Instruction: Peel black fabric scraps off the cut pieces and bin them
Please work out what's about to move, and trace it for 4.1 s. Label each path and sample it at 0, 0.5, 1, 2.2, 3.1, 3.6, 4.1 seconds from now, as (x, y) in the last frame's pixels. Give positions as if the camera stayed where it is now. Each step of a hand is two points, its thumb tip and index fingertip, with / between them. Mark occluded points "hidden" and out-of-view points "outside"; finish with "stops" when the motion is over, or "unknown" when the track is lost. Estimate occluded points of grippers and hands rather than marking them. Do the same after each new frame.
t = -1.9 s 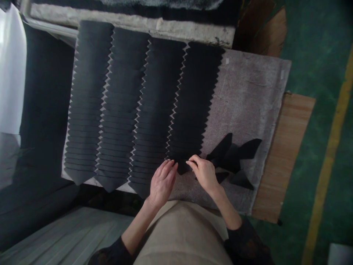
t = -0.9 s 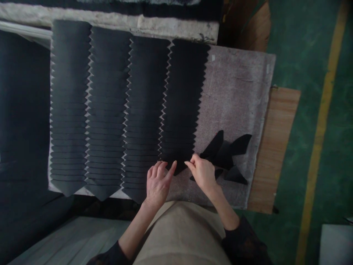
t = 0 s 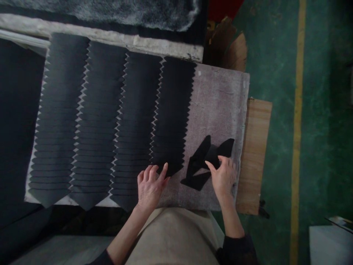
black triangular fabric piece: (213, 156) (176, 180) (162, 179) (167, 174) stops
black triangular fabric piece: hidden (207, 159) (207, 159) (207, 159) (207, 159) (206, 161) (183, 195)
left hand: (166, 177)/(167, 165) (169, 188)/(166, 174) (153, 177)/(151, 178) (157, 183)/(162, 173) (158, 179)/(162, 168) (162, 179)/(162, 169) (169, 191)/(168, 179)
right hand: (211, 160)/(219, 158) (182, 179)/(181, 180) (170, 175)/(170, 179) (177, 172)/(178, 176) (177, 170)/(181, 172) (194, 169)/(199, 160) (180, 186)/(181, 187)

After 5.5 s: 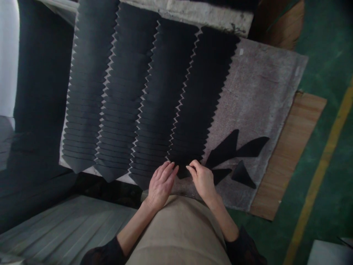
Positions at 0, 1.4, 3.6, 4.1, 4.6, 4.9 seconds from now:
black triangular fabric piece: (220, 175) (220, 175) hidden hidden (180, 178) (180, 176)

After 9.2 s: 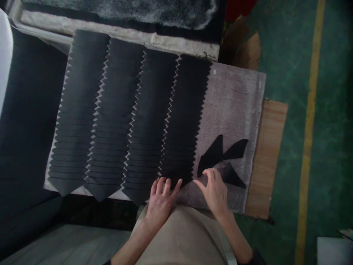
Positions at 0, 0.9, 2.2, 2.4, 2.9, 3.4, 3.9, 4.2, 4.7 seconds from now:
black triangular fabric piece: (205, 164) (185, 210) (180, 196) (180, 195) (177, 199) (171, 191) stops
left hand: (172, 195)/(181, 181) (175, 196)/(176, 203) (166, 191)/(169, 189) (166, 190)/(169, 189) (165, 197)/(170, 192) (157, 187)/(158, 190) (157, 191)/(158, 189) (159, 194)/(161, 190) (163, 198)/(169, 189)
right hand: (197, 179)/(203, 175) (177, 203)/(178, 203) (189, 179)/(190, 183) (189, 179)/(190, 182) (181, 194)/(182, 188) (179, 188)/(180, 190) (180, 186)/(180, 188) stops

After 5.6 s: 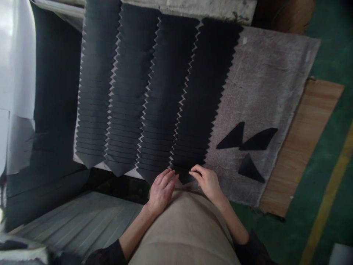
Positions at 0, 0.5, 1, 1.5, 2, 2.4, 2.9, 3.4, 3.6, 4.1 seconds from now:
black triangular fabric piece: (233, 138) (233, 138) (233, 138) (233, 138) (233, 138) (233, 138) (233, 138) (232, 138) (236, 147) (198, 202)
left hand: (173, 183)/(179, 176) (173, 182)/(180, 174) (175, 181)/(182, 172) (175, 180)/(186, 171) (176, 180)/(187, 171) (177, 181)/(189, 172) (180, 188)/(188, 177) (180, 190)/(189, 178) (180, 190)/(189, 180) unknown
right hand: (191, 172)/(191, 174) (192, 172)/(193, 174) (198, 172)/(201, 176) (198, 172)/(202, 176) (198, 172)/(202, 177) (199, 167)/(201, 168) (235, 142)/(243, 136) (233, 136)/(242, 136) (234, 148)/(239, 151) (199, 211)/(193, 203)

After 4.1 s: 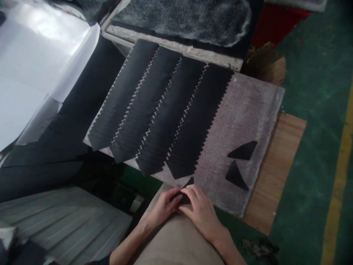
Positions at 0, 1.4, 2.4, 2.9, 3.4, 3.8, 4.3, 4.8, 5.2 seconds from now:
black triangular fabric piece: (186, 192) (176, 174) (179, 176) (181, 174) (183, 173) hidden hidden hidden hidden
black triangular fabric piece: (236, 175) (236, 175) (233, 171) (238, 176) (178, 184) (175, 184) (175, 179) stops
right hand: (185, 200)/(182, 191) (185, 175)/(188, 178) (229, 171)/(233, 170) (238, 173)/(239, 176) (188, 192)/(190, 195) (186, 185)/(185, 188) (186, 181)/(187, 186) (186, 180)/(188, 186) (187, 181)/(190, 183)

